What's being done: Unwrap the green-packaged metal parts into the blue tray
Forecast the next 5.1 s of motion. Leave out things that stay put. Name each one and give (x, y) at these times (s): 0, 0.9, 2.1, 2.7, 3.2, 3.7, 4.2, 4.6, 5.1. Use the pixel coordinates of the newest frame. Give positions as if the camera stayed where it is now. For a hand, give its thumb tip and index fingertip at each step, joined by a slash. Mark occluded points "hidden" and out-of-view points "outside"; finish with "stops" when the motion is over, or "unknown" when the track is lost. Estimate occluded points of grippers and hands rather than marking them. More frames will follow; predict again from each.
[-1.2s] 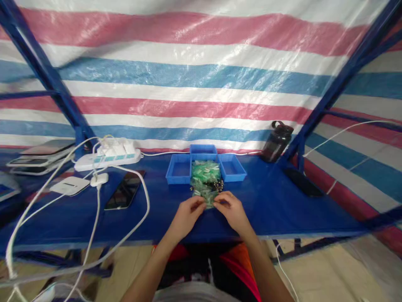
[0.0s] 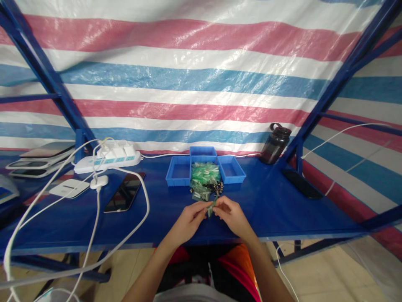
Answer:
left hand: (208, 210)/(216, 203) (207, 207)/(209, 211) (204, 203)/(204, 208) (204, 204)/(203, 198) (202, 205)/(205, 200) (204, 204)/(204, 212) (207, 209)/(216, 212) (199, 205)/(212, 202) (202, 205)/(206, 196)
right hand: (213, 208)/(215, 209) (217, 205)/(221, 208) (216, 204)/(217, 211) (217, 204)/(218, 197) (216, 206)/(214, 205) (216, 205)/(217, 207) (212, 212)/(210, 209) (217, 206)/(214, 207) (218, 205)/(216, 207)

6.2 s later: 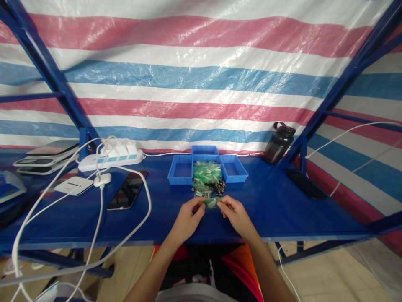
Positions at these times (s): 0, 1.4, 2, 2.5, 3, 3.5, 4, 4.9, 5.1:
small green plastic parts packet: (212, 202) (211, 205) (211, 202) (212, 206) (215, 204) (212, 201) (213, 195) (206, 152) (206, 152)
left hand: (205, 204)/(209, 203) (205, 201)/(201, 212) (202, 205)/(206, 198) (206, 203)/(204, 213) (209, 205)/(212, 199) (204, 201)/(208, 201) (202, 202)/(205, 200) (199, 200)/(201, 202) (196, 198)/(198, 199)
right hand: (218, 204)/(221, 211) (218, 205)/(217, 201) (220, 206)/(216, 200) (218, 204)/(220, 208) (218, 207)/(213, 206) (222, 203)/(216, 202) (225, 200)/(216, 197) (205, 176)/(204, 172) (207, 198)/(208, 188)

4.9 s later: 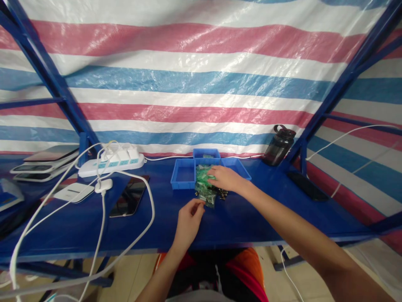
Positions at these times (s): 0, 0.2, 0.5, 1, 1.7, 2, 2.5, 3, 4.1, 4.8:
small green plastic parts packet: (207, 195) (206, 195) (208, 193) (216, 203) (215, 213) (214, 213) (217, 214) (216, 215) (215, 212) (215, 211)
left hand: (203, 205)/(206, 206) (200, 203)/(203, 204) (202, 203)/(203, 203) (211, 209)/(212, 214) (214, 215)/(217, 212) (211, 214)/(213, 210) (214, 217)/(215, 214) (213, 216)/(214, 214) (210, 210)/(211, 209) (208, 212)/(209, 207)
right hand: (208, 180)/(207, 176) (211, 203)/(211, 192) (214, 194)/(211, 188) (218, 211)/(218, 211) (220, 210)/(217, 214) (218, 214)/(214, 213) (216, 218)/(213, 215) (221, 210)/(215, 215) (220, 213)/(217, 212) (221, 211)/(218, 208)

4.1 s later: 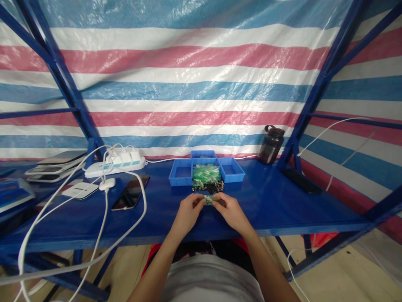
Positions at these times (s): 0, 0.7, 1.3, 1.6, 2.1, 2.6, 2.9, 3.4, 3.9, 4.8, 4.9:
small green plastic parts packet: (209, 200) (209, 199) (210, 201) (210, 199) (209, 198) (210, 198) (210, 199) (211, 204) (211, 207) stops
left hand: (205, 200)/(207, 200) (203, 203)/(204, 199) (204, 203)/(206, 201) (204, 201)/(208, 197) (206, 201)/(207, 204) (206, 200)/(208, 203) (207, 201)/(208, 203) (208, 203)/(205, 210) stops

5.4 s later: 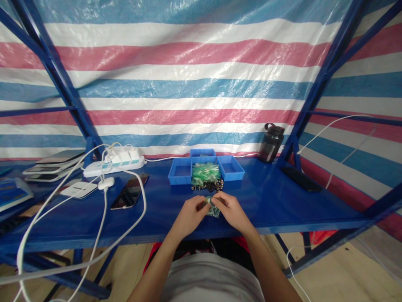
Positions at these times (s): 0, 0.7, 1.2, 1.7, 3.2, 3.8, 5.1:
small green plastic parts packet: (212, 207) (210, 206) (210, 207) (211, 204) (211, 196) stops
left hand: (210, 204)/(206, 213) (207, 197)/(201, 210) (208, 201)/(205, 211) (208, 201)/(206, 208) (205, 198)/(207, 197) (206, 199)/(209, 200) (205, 199)/(209, 195)

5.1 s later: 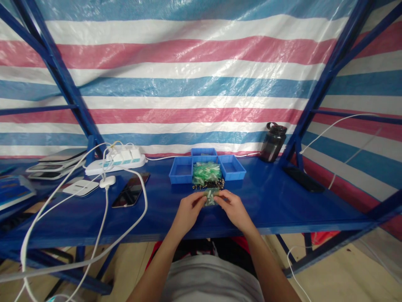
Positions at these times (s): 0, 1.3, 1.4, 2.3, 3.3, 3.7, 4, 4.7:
left hand: (206, 198)/(210, 195) (205, 198)/(208, 193) (205, 199)/(206, 190) (206, 200)/(203, 183) (207, 200)/(206, 187) (206, 199)/(205, 187) (206, 198)/(206, 188) (209, 199)/(212, 203)
right hand: (216, 198)/(213, 200) (216, 199)/(212, 200) (216, 199)/(212, 198) (215, 199)/(215, 185) stops

